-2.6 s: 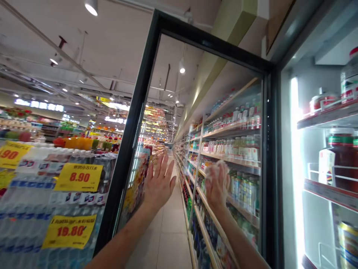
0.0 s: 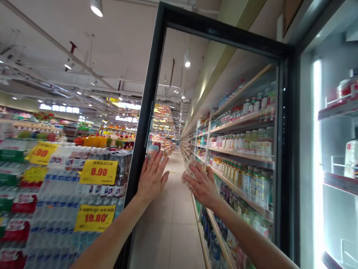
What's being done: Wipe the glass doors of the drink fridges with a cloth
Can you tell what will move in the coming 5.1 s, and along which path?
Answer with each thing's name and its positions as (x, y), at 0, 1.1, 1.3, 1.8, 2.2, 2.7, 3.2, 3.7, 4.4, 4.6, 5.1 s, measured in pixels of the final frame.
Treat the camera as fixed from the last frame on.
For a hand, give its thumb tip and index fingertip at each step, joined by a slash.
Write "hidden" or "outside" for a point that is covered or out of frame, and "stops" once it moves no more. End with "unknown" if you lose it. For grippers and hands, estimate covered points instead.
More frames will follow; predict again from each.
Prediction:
white cleaning cloth: (191, 173) (219, 192) (253, 191) (234, 198) (236, 205) (220, 199) (250, 187) (234, 177) (249, 174) (221, 179) (249, 167)
left hand: (165, 170)/(168, 157) (189, 195)/(192, 181) (192, 197)/(192, 183) (193, 197)/(193, 182) unknown
right hand: (195, 175)/(190, 165) (221, 198)/(220, 186) (235, 197)/(241, 186) (233, 207)/(234, 195) (233, 214)/(235, 202) (221, 206)/(219, 194) (237, 195)/(242, 184) (226, 189)/(229, 177) (235, 184)/(241, 173) (222, 186)/(222, 176) (233, 177)/(238, 167)

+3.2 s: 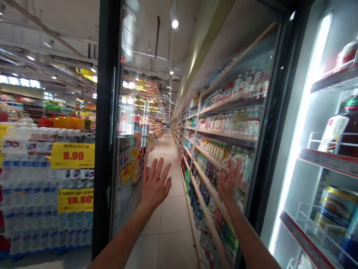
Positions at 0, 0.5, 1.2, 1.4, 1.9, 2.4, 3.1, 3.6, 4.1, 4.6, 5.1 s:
white cleaning cloth: (231, 165) (216, 156) (232, 153) (203, 159) (232, 146) (207, 151) (216, 138) (187, 145) (191, 176) (151, 180) (166, 173)
right hand: (218, 173)/(224, 163) (207, 168)/(210, 157) (216, 163)/(223, 152) (204, 166)/(204, 156) (215, 157)/(221, 146) (202, 162)/(203, 152) (202, 153)/(207, 140) (185, 162)/(187, 145) (207, 159)/(209, 146) (200, 167)/(208, 154) (200, 167)/(207, 154)

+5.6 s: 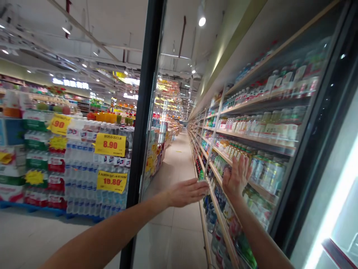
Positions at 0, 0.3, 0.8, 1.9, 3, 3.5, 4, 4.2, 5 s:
white cleaning cloth: (204, 188) (210, 182) (209, 158) (177, 140) hidden (202, 175) (202, 143) (210, 169) (216, 151)
left hand: (197, 191)/(207, 187) (202, 183)/(212, 180) (204, 175)/(214, 168) (180, 161)/(189, 152) unknown

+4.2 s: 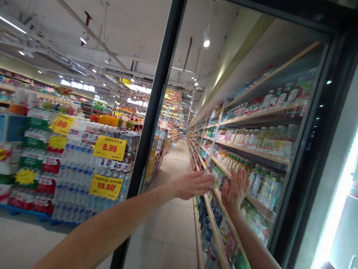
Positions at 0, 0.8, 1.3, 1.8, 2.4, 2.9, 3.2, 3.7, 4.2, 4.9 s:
white cleaning cloth: (209, 181) (215, 163) (216, 141) (204, 135) (181, 130) (184, 123) (210, 139) (217, 130) (212, 154) (254, 158)
left hand: (200, 184)/(212, 181) (207, 170)/(219, 167) (212, 157)/(221, 150) (207, 151)/(214, 141) (184, 142)/(189, 131) (190, 136)/(192, 125) (210, 152)/(218, 143) (219, 147)/(225, 136) (210, 160)/(221, 147) (190, 158)/(192, 143)
right hand: (226, 182)/(232, 170) (227, 182)/(234, 170) (227, 182)/(233, 170) (227, 182)/(233, 170) (227, 182)/(232, 170) (226, 181)/(232, 170) (227, 181)/(233, 170) (229, 182)/(237, 171) (228, 181)/(237, 170) (245, 159)/(253, 149)

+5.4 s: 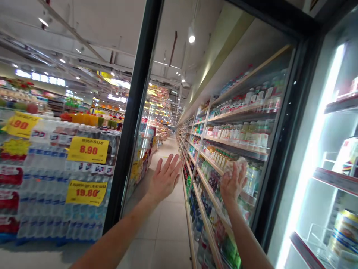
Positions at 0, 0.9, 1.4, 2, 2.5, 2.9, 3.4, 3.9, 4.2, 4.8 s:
white cleaning cloth: (236, 167) (235, 190) (250, 189) (233, 168) (235, 161) (236, 152) (237, 147) (227, 136) (260, 138) (244, 122)
left hand: (179, 176)/(183, 162) (178, 174)/(184, 161) (178, 173)/(185, 161) (179, 173)/(184, 161) (180, 174)/(184, 162) (180, 174)/(184, 161) (179, 173)/(184, 161) (178, 174)/(183, 162) (166, 143)/(165, 127) (166, 144)/(165, 128)
right hand: (223, 174)/(231, 164) (225, 195)/(231, 185) (239, 192)/(249, 184) (226, 176)/(231, 166) (228, 170)/(231, 159) (229, 160)/(233, 148) (231, 154)/(235, 143) (222, 146)/(225, 134) (249, 141)/(257, 132) (234, 128)/(241, 117)

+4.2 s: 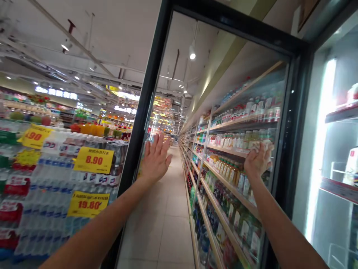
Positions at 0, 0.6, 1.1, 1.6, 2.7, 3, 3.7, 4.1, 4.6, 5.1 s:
white cleaning cloth: (262, 148) (245, 132) (243, 134) (233, 142) (214, 161) (231, 153) (229, 168) (235, 173) (254, 187) (233, 183)
right hand: (251, 151)/(258, 141) (235, 138)/(241, 128) (234, 143)/(238, 132) (227, 151)/(230, 140) (214, 171)/(210, 162) (222, 163)/(223, 152) (220, 176)/(222, 165) (226, 183)/(228, 171) (241, 191)/(248, 182) (226, 193)/(229, 181)

